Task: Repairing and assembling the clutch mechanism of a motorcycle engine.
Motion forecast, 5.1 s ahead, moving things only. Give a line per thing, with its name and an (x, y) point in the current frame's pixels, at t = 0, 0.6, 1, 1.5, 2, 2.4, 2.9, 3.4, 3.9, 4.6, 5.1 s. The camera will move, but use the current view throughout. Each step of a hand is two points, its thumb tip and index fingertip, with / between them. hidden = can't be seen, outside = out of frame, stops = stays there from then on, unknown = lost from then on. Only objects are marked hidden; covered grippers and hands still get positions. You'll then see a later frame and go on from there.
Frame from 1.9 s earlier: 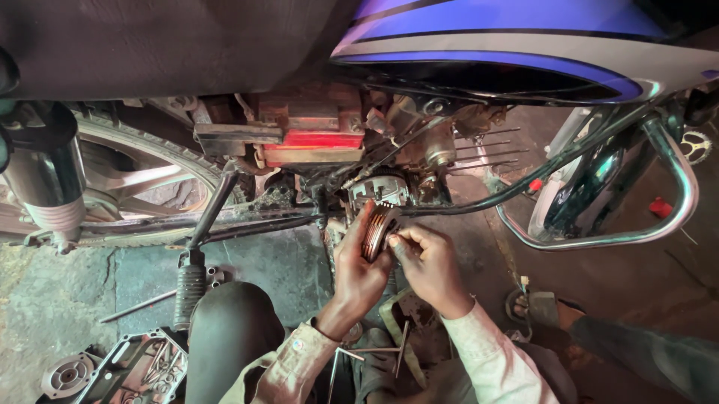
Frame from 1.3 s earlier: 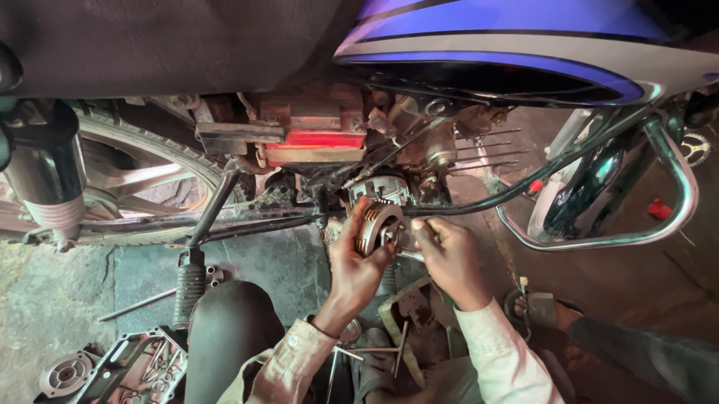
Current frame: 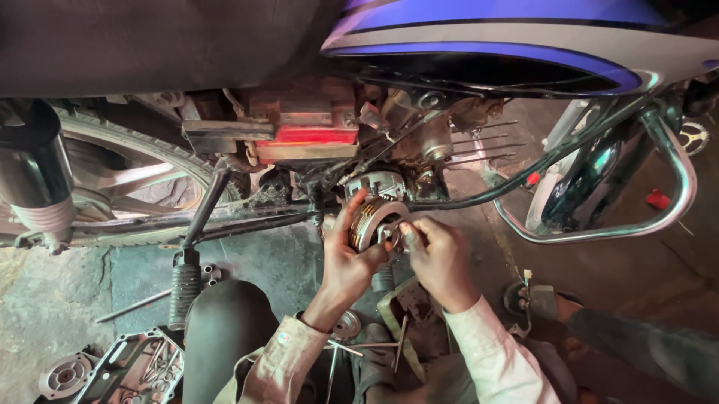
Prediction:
right hand: (404, 228)/(409, 229) (406, 224)/(408, 223) (405, 226)/(409, 224) (405, 229)/(407, 225) (404, 229)/(409, 225) (406, 227)/(409, 226) (402, 229)/(405, 221) (400, 240)/(412, 239) (398, 246)/(400, 243) (400, 248)/(403, 242) (403, 253)/(403, 239)

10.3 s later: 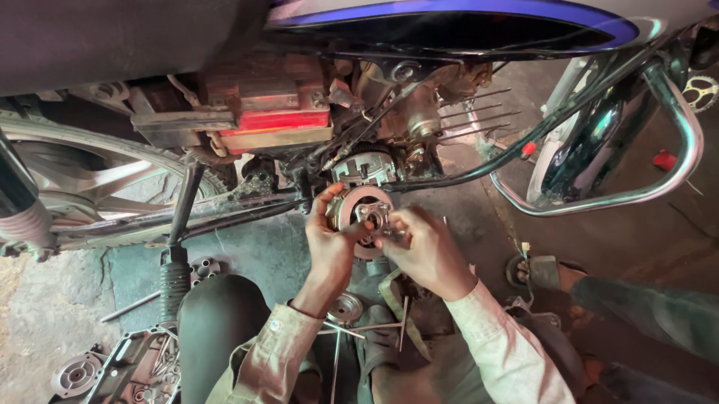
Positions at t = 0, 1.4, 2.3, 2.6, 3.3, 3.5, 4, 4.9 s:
left hand: (368, 226)/(345, 187) (370, 227)/(345, 189) (377, 231)/(351, 190) (378, 233)/(356, 191) (379, 234)/(357, 191) (377, 233)/(356, 190) (380, 232)/(357, 191) (382, 234)/(362, 192)
right hand: (385, 240)/(391, 225) (393, 243)/(388, 235) (387, 216)/(397, 221) stops

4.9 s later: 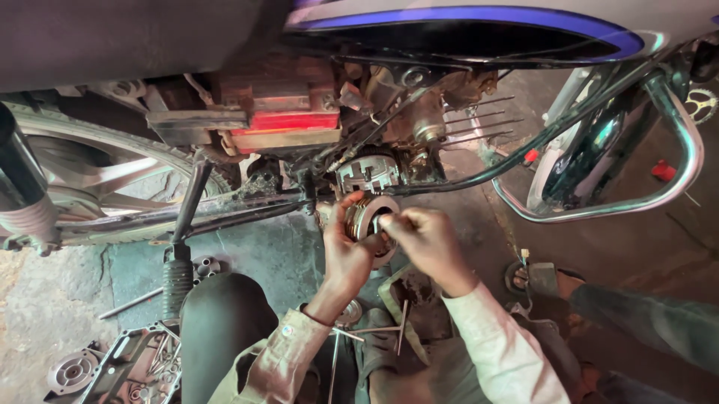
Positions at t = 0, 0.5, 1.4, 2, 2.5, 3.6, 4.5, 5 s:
left hand: (382, 237)/(363, 195) (381, 237)/(363, 194) (380, 237)/(362, 194) (380, 235)/(362, 193) (382, 236)/(363, 192) (384, 235)/(364, 194) (376, 232)/(353, 192) (368, 230)/(346, 194)
right hand: (392, 218)/(392, 230) (380, 229)/(385, 231) (381, 226)/(385, 226) (380, 223)/(386, 225) (382, 225)/(386, 225) (381, 223)/(387, 226) (401, 223)/(399, 230) (373, 248)/(378, 239)

